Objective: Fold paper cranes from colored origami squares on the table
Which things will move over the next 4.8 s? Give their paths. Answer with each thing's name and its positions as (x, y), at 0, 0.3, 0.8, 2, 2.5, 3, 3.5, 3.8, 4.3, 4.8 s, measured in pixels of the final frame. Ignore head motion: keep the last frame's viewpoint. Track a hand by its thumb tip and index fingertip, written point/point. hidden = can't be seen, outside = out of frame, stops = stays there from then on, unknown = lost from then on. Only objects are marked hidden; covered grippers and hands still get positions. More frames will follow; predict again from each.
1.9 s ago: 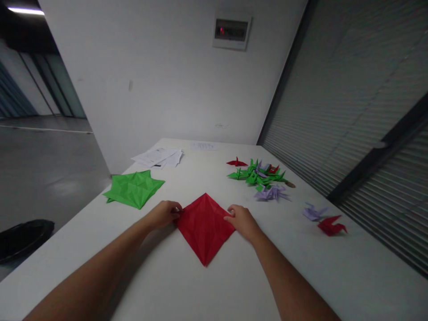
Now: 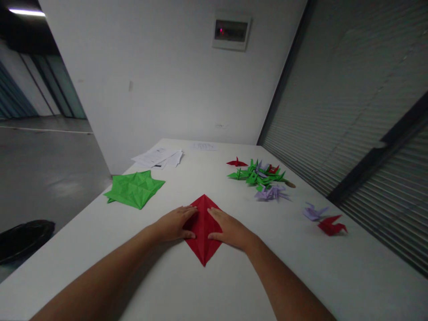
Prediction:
left hand: (194, 239)/(200, 210) (193, 238)/(199, 211) (194, 238)/(199, 216) (191, 225)/(192, 216) (185, 219)/(188, 213) (186, 217)/(187, 210) (185, 210)/(185, 212) (185, 207)/(184, 210) (184, 206)/(183, 208) (183, 203)/(182, 206)
right hand: (209, 238)/(207, 210) (209, 239)/(207, 211) (210, 237)/(207, 212) (218, 220)/(217, 223) (220, 218)/(219, 220) (222, 214)/(222, 217) (224, 214)/(225, 216) (225, 215)/(225, 213) (224, 218)/(221, 210) (226, 213)/(226, 217)

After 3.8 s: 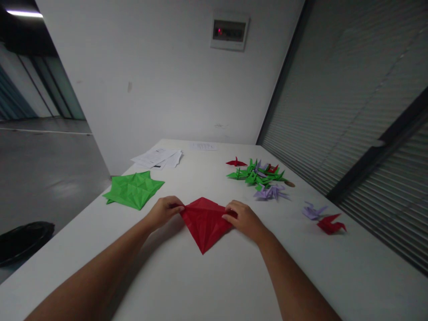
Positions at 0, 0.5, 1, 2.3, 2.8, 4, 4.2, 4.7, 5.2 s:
red origami paper square: (205, 220) (205, 219) (204, 220) (204, 212) (204, 211) (209, 210) (209, 216) (205, 230) (204, 250)
left hand: (184, 208)/(183, 210) (183, 206)/(183, 208) (183, 203)/(181, 207) (175, 195)/(173, 193) (174, 193)/(171, 192) (179, 202)/(179, 201) (177, 204)/(181, 203) (203, 220)/(205, 217) (205, 224)/(207, 228)
right hand: (224, 214)/(225, 213) (223, 218)/(221, 209) (226, 213)/(225, 216) (236, 200)/(236, 201) (236, 200)/(239, 199) (237, 199)/(240, 198) (236, 200)/(239, 199) (222, 213)/(223, 213) (216, 215)/(220, 217)

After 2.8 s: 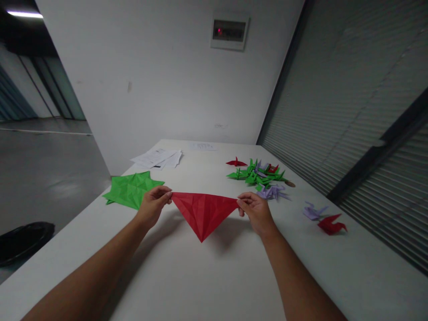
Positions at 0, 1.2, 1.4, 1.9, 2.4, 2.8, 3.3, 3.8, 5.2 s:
red origami paper square: (203, 211) (209, 210) (209, 216) (205, 230) (203, 250) (221, 275) (220, 275) (221, 277) (217, 257)
left hand: (173, 193)/(171, 192) (179, 202)/(178, 201) (176, 204)/(180, 203) (203, 221)/(205, 217) (205, 224)/(207, 229) (217, 232)/(212, 238) (220, 231)/(211, 238) (220, 229)/(213, 238) (217, 231)/(211, 232)
right hand: (236, 200)/(239, 199) (237, 199)/(240, 198) (236, 200)/(239, 199) (222, 213)/(222, 213) (216, 215)/(219, 217) (217, 212)/(220, 221) (216, 210)/(220, 221) (215, 212)/(219, 221) (219, 210)/(220, 213)

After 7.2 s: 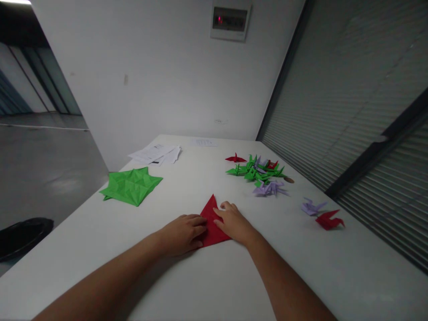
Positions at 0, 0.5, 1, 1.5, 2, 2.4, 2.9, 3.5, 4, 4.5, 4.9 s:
red origami paper square: (210, 228) (211, 228) (212, 224) (209, 217) (203, 216) (205, 210) (206, 207) (206, 207) (205, 214) stops
left hand: (201, 246)/(211, 232) (193, 250)/(202, 242) (201, 248)/(207, 230) (197, 226)/(198, 225) (191, 207)/(188, 213) (190, 201)/(191, 201) (187, 201)/(185, 202) (183, 200)/(184, 198) (183, 213)/(191, 208) (194, 228)/(202, 215) (189, 227)/(199, 217)
right hand: (215, 220)/(212, 211) (218, 221)/(214, 209) (217, 218)/(217, 208) (224, 201)/(224, 209) (217, 210)/(222, 205) (219, 206)/(220, 201) (222, 201)/(223, 202) (228, 205)/(222, 201) (228, 214)/(221, 216) (234, 214)/(219, 211) (215, 228)/(206, 216)

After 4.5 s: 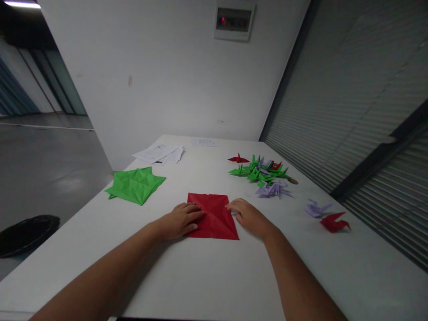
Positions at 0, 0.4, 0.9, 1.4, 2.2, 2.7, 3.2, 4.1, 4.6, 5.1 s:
left hand: (198, 228)/(206, 215) (193, 226)/(203, 217) (183, 225)/(201, 215) (185, 243)/(202, 219) (191, 215)/(198, 217) (190, 213)/(191, 207) (187, 213)/(193, 200) (199, 230)/(207, 220) (190, 224)/(199, 221) unknown
right hand: (237, 215)/(223, 211) (219, 229)/(210, 216) (219, 228)/(211, 216) (216, 236)/(207, 219) (239, 211)/(220, 211) (222, 216)/(221, 206) (223, 217)/(229, 200) (204, 228)/(200, 211) (209, 229)/(209, 209) (218, 216)/(219, 203)

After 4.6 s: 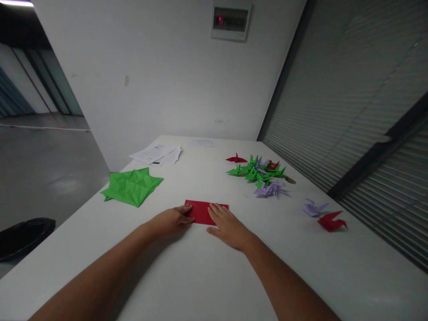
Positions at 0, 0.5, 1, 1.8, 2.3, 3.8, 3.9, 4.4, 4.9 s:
right hand: (206, 231)/(207, 209) (215, 217)/(217, 204) (221, 216)/(219, 202) (204, 253)/(194, 229) (198, 253)/(194, 223) (221, 219)/(215, 217) (219, 218)/(216, 218) (221, 213)/(227, 222) (224, 214)/(224, 216)

